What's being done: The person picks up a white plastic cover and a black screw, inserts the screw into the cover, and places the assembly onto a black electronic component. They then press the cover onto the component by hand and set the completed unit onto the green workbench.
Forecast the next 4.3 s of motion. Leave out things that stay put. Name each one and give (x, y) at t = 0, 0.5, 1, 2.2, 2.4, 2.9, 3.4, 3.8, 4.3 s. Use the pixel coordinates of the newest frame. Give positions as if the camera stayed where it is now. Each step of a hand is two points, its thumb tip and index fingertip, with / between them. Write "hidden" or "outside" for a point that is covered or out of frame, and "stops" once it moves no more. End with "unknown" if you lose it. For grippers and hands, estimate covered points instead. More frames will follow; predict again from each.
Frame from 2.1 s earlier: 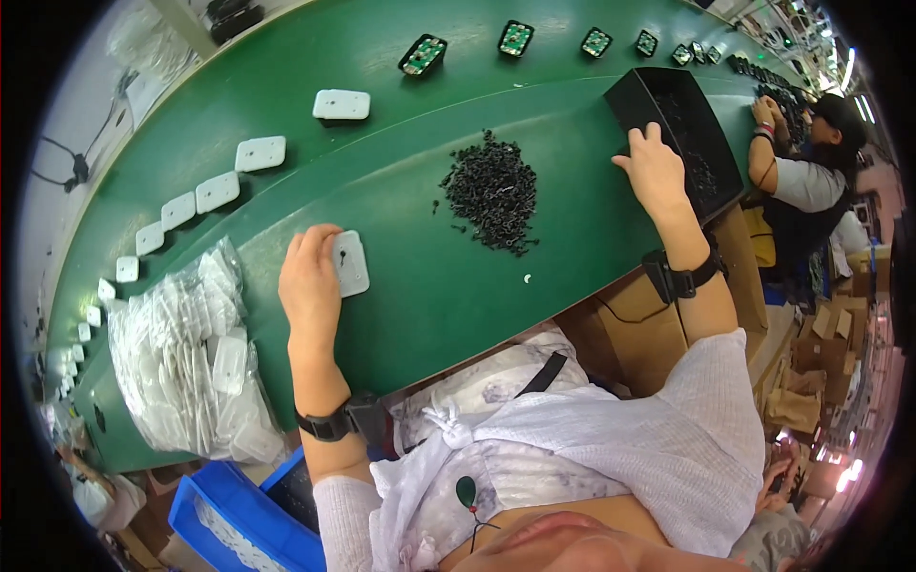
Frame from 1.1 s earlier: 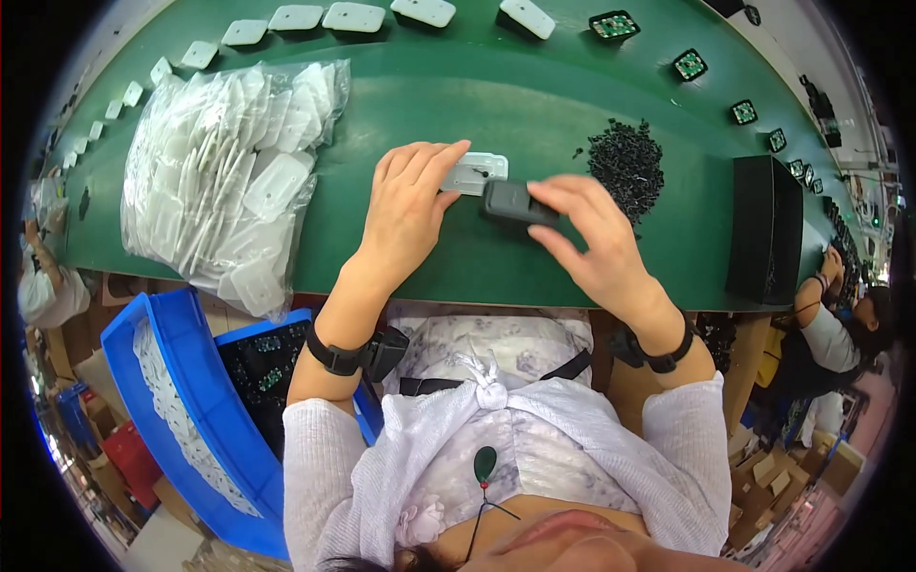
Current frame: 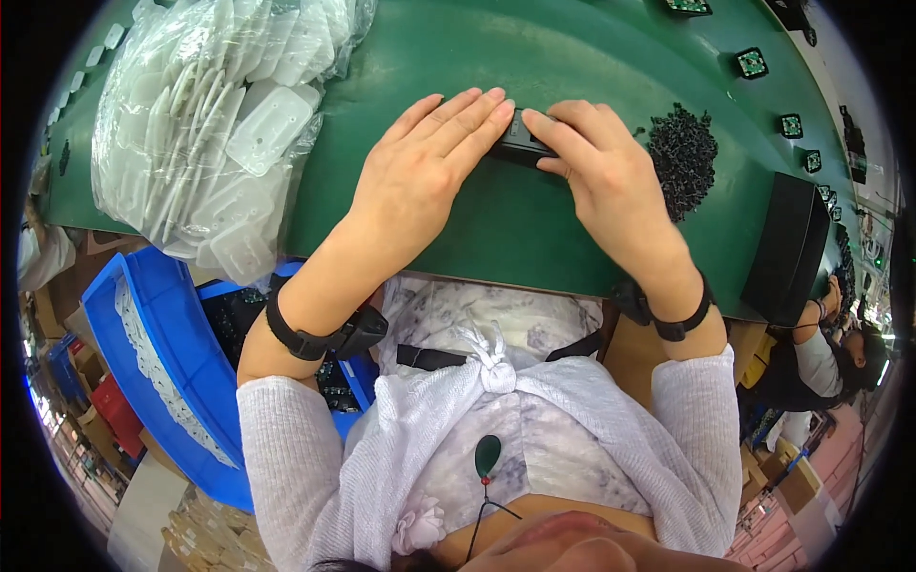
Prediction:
white plastic cover: hidden (550, 116) (650, 27) outside stops
black electronic housing: (524, 137) (531, 84) outside (627, 3) stops
white plastic cover: hidden hidden hidden (370, 91) (485, 94) (578, 104) (589, 110) (578, 97) (554, 81)
small black screw: hidden hidden hidden hidden hidden (618, 110) (585, 112) (575, 111) hidden
left hand: (456, 148)/(506, 104) (518, 133)/(509, 102) (535, 141)/(528, 104) (363, 105)/(348, 80) (480, 116)/(483, 79) (571, 118)/(570, 91) (573, 121)/(578, 112) (562, 111)/(568, 95) (535, 100)/(534, 92)
right hand: (553, 161)/(528, 121) (577, 120)/(565, 62) (648, 27)/outside (644, 127)/(647, 117) (638, 135)/(636, 126) (634, 108)/(627, 100) (601, 116)/(604, 107) (599, 122)/(608, 119) (564, 104)/(573, 103)

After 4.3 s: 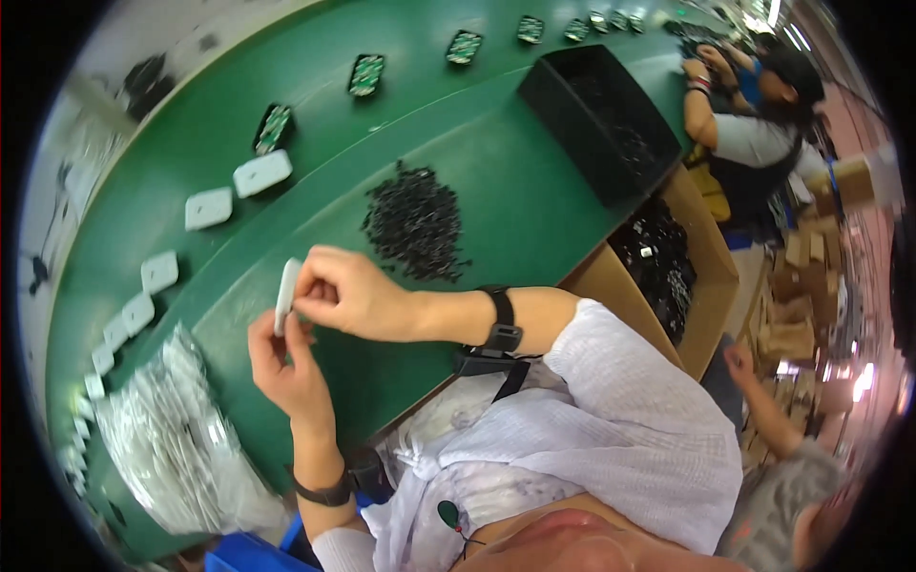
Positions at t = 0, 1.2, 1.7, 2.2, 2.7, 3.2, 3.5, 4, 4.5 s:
white plastic cover: (286, 296) (284, 337) (300, 334) (291, 332) (293, 327) (278, 354) (305, 337) (321, 326) hidden
black electronic housing: (272, 129) (272, 129) (272, 129) (263, 119) (291, 292) (289, 289) (288, 287) (287, 284) (323, 332)
small black screw: hidden (278, 334) (293, 329) (294, 325) (296, 322) hidden hidden hidden hidden
left hand: (292, 314)/(290, 309) (252, 319)/(256, 314) (295, 326)/(255, 317) (323, 338)/(266, 311) (293, 348)/(264, 317) (290, 343)/(262, 317) (308, 339)/(282, 311) (314, 347)/(291, 320) (293, 358)/(286, 324)
right hand: (300, 305)/(306, 294) (300, 317)/(306, 277) (245, 117)/(265, 90) (263, 101)/(282, 93) (290, 283)/(278, 262) (266, 304)/(267, 272) (276, 294)/(273, 270) (297, 285)/(290, 267) (342, 322)/(314, 305)

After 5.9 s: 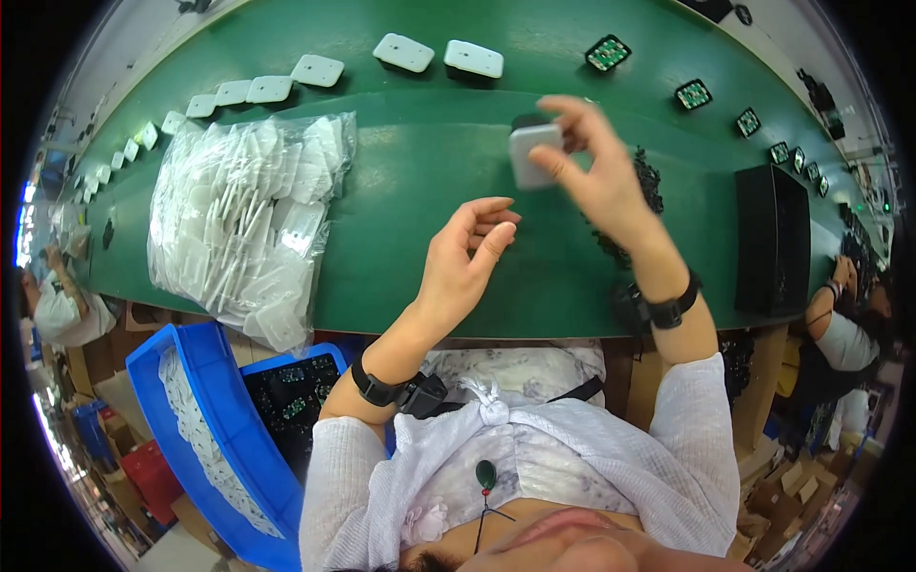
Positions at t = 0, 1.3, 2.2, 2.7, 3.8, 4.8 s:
white plastic cover: (535, 156) (546, 64) stops
black electronic housing: (531, 124) (535, 77) stops
white plastic cover: hidden (345, 198) (530, 182) (521, 182) (535, 175) (533, 181)
small black screw: hidden hidden (539, 188) (526, 173) (529, 182) (530, 186)
left hand: (505, 223)/(506, 210) (333, 213)/(336, 193) (518, 188)/(534, 163) (513, 177)/(512, 170) (516, 184)/(519, 172) (522, 186)/(516, 189)
right hand: (538, 154)/(538, 115) (600, 169)/(604, 158) (546, 183)/(547, 185) (577, 155)/(568, 143) (546, 191)/(552, 185) (550, 179)/(572, 156)

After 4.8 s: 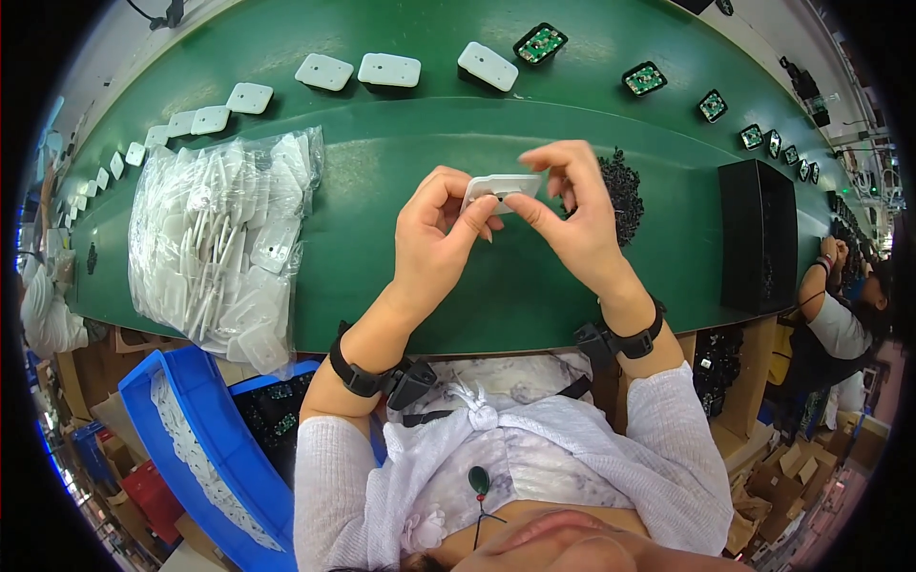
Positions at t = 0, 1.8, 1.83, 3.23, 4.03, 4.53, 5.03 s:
white plastic cover: (501, 192) (451, 221) (451, 224) hidden (523, 106) (546, 58) (501, 53)
black electronic housing: (540, 44) (478, 188) (469, 204) (457, 211) (511, 76) (533, 67) (491, 68)
small black screw: (498, 197) (459, 216) (460, 217) hidden hidden hidden hidden
left hand: (490, 198)/(484, 201) (425, 235)/(425, 179) (423, 236)/(426, 182) (437, 231)/(435, 188) (357, 221)/(350, 208) (282, 239)/(271, 219) (281, 253)/(281, 208)
right hand: (518, 188)/(541, 163) (522, 181)/(505, 146) (513, 194)/(494, 160) (481, 201)/(457, 172) (537, 94)/(535, 61) (544, 46)/(537, 40) (582, 128)/(588, 102)

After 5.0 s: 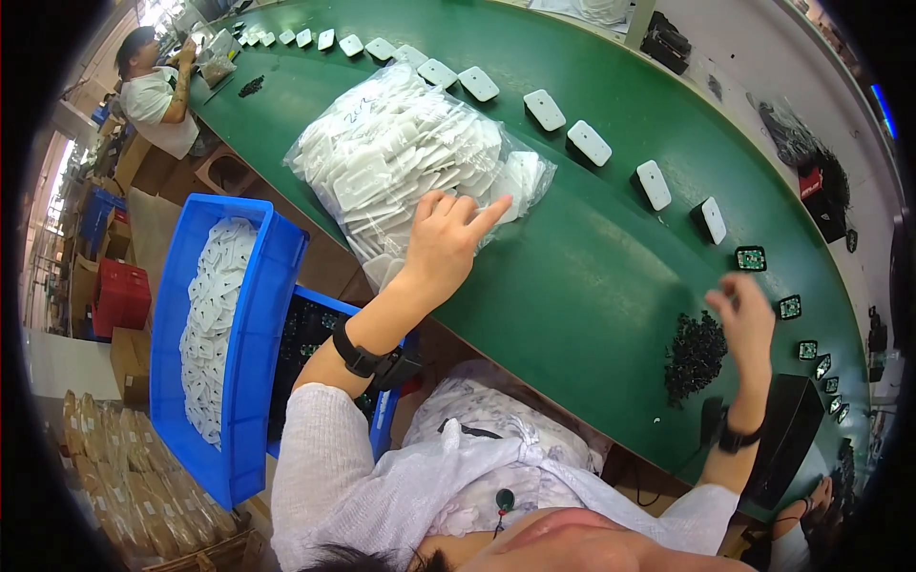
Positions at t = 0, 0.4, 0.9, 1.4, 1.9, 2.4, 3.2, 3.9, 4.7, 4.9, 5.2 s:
white plastic cover: hidden (629, 250) (647, 268) (657, 291) (666, 292) (677, 284) (615, 270) (600, 274) hidden hidden hidden
black electronic housing: (750, 259) (750, 259) (750, 259) (750, 259) (750, 259) (750, 259) (750, 259) (714, 248) (595, 287) (595, 284) (596, 275)
left hand: (474, 227)/(508, 198) (604, 260)/(639, 227) (638, 264)/(643, 260) (646, 289)/(658, 287) (648, 296)/(656, 285) (659, 297)/(654, 289) (605, 245)/(606, 239) (597, 279)/(595, 250) (557, 290)/(595, 271) (556, 297)/(591, 277) (560, 304)/(594, 278)
right hand: (717, 294)/(731, 279) (686, 346)/(696, 342) (696, 305)/(700, 298) (668, 302)/(670, 291) (666, 306)/(670, 307) (672, 297)/(675, 291) (672, 275)/(678, 265) (721, 245)/(729, 237) (615, 308)/(612, 275) stops

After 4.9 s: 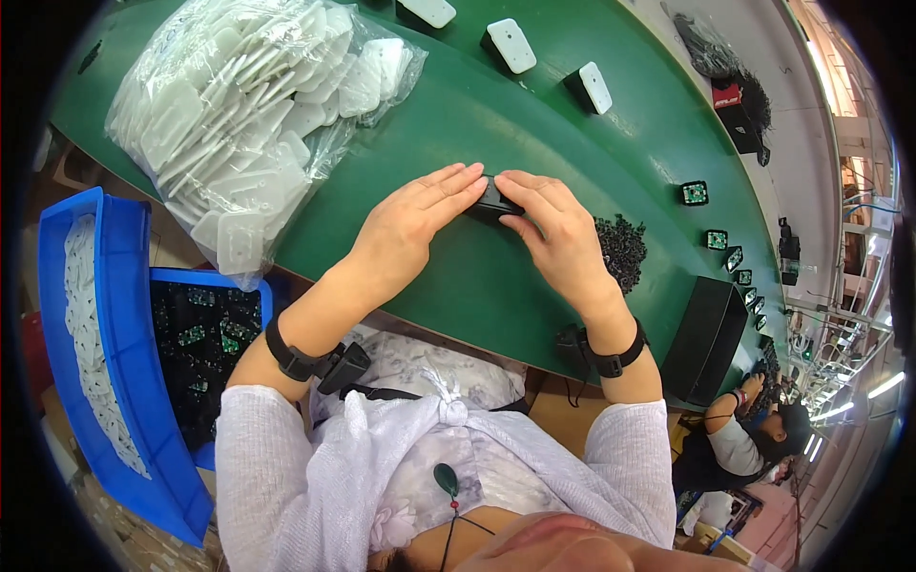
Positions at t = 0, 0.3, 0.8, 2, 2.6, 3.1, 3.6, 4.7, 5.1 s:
white plastic cover: hidden hidden hidden (608, 184) (606, 166) (636, 122) (641, 118) stops
black electronic housing: (495, 199) (494, 194) (493, 192) (579, 152) (581, 140) (608, 124) (622, 116) stops
left hand: (435, 212)/(478, 182) (442, 219)/(482, 183) (438, 214)/(479, 179) (580, 164)/(560, 159) (573, 155)/(563, 160) (427, 120)/(423, 110) (354, 93)/(363, 61) (302, 104)/(320, 75) (508, 137)/(532, 119)
right hand: (510, 219)/(503, 182) (516, 219)/(504, 183) (519, 216)/(500, 180) (625, 167)/(590, 147) (600, 170)/(602, 147) (639, 108)/(642, 98) (643, 102)/(641, 103) (608, 217)/(609, 212) (616, 204)/(617, 193)

